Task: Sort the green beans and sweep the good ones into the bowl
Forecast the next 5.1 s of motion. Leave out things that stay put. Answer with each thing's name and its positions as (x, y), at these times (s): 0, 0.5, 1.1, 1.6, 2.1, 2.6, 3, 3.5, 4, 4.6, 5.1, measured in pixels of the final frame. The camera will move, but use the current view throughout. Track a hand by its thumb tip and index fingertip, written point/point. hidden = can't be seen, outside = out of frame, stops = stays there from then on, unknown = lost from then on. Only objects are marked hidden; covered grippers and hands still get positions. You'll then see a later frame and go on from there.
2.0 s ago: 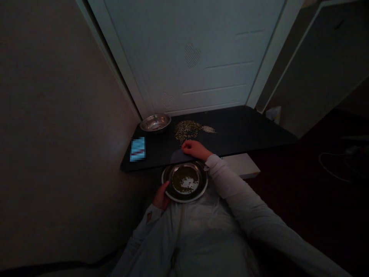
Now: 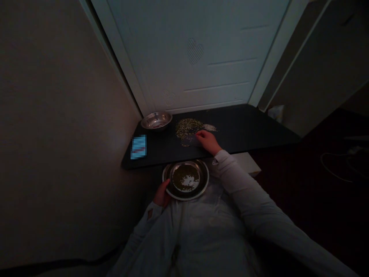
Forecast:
clear plastic scraper: (191, 139) (190, 141) (190, 142) (189, 143) (188, 143) (188, 149) (187, 151) (191, 140) (186, 141) (185, 144) (185, 144)
right hand: (197, 137)/(196, 136) (197, 138)/(195, 138) (196, 139)/(195, 139) (196, 140)/(194, 140) (194, 142)/(192, 142) (194, 146)/(191, 145) (192, 148)/(191, 149) (197, 135)/(196, 135) (191, 138)/(190, 138) stops

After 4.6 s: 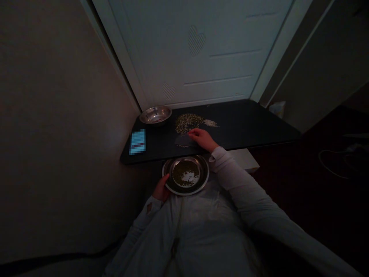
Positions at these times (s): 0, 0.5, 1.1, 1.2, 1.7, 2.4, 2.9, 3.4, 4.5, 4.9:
clear plastic scraper: (184, 139) (184, 140) (187, 144) (189, 145) (199, 140) (195, 141) (195, 140) (197, 139) (191, 144) (191, 140)
right hand: (189, 136)/(187, 135) (190, 136)/(189, 136) (194, 142)/(193, 142) (195, 143)/(194, 143) (204, 138)/(204, 137) (201, 138)/(200, 138) (200, 138)/(200, 138) (203, 136)/(201, 136) (197, 141)/(196, 141) (197, 136)/(197, 137)

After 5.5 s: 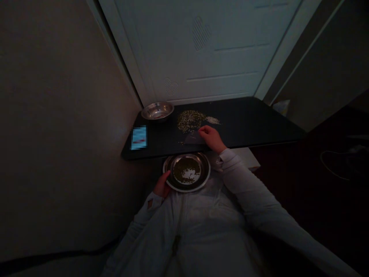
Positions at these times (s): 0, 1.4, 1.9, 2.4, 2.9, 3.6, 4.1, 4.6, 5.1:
clear plastic scraper: (194, 137) (192, 137) (192, 137) (191, 138) (191, 139) (188, 143) (186, 145) (189, 135) (187, 137)
right hand: (200, 133)/(199, 134) (199, 133)/(197, 134) (198, 133)/(197, 134) (198, 134)/(197, 135) (197, 135)/(196, 136) (194, 139)/(192, 139) (193, 142)/(191, 140) (195, 132)/(193, 131) (195, 134)/(192, 133)

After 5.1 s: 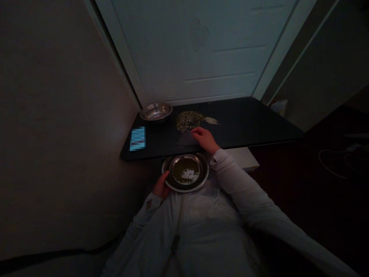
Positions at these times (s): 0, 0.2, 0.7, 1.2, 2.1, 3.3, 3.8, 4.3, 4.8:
clear plastic scraper: (186, 138) (189, 136) (184, 141) (183, 144) (193, 132) (196, 136) (203, 133) (203, 131) (211, 123)
right hand: (193, 135)/(191, 133) (195, 132)/(193, 132) (190, 138)/(189, 137) (190, 140)/(188, 139) (198, 129)/(198, 127) (202, 138)/(199, 136) (208, 134)/(205, 132) (209, 133)/(207, 132) (216, 121)/(214, 121)

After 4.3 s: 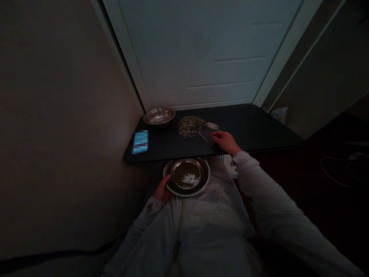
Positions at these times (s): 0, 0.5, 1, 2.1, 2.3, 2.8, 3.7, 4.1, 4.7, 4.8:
clear plastic scraper: (207, 135) (215, 128) (219, 132) (192, 128) (188, 130) (187, 131) (185, 134) stops
right hand: (213, 138)/(210, 137) (219, 126)/(217, 126) (225, 133)/(222, 130) (196, 127)/(194, 125) (193, 130)/(191, 127) (193, 130)/(191, 128) (192, 136)/(190, 136) (194, 134)/(191, 133) stops

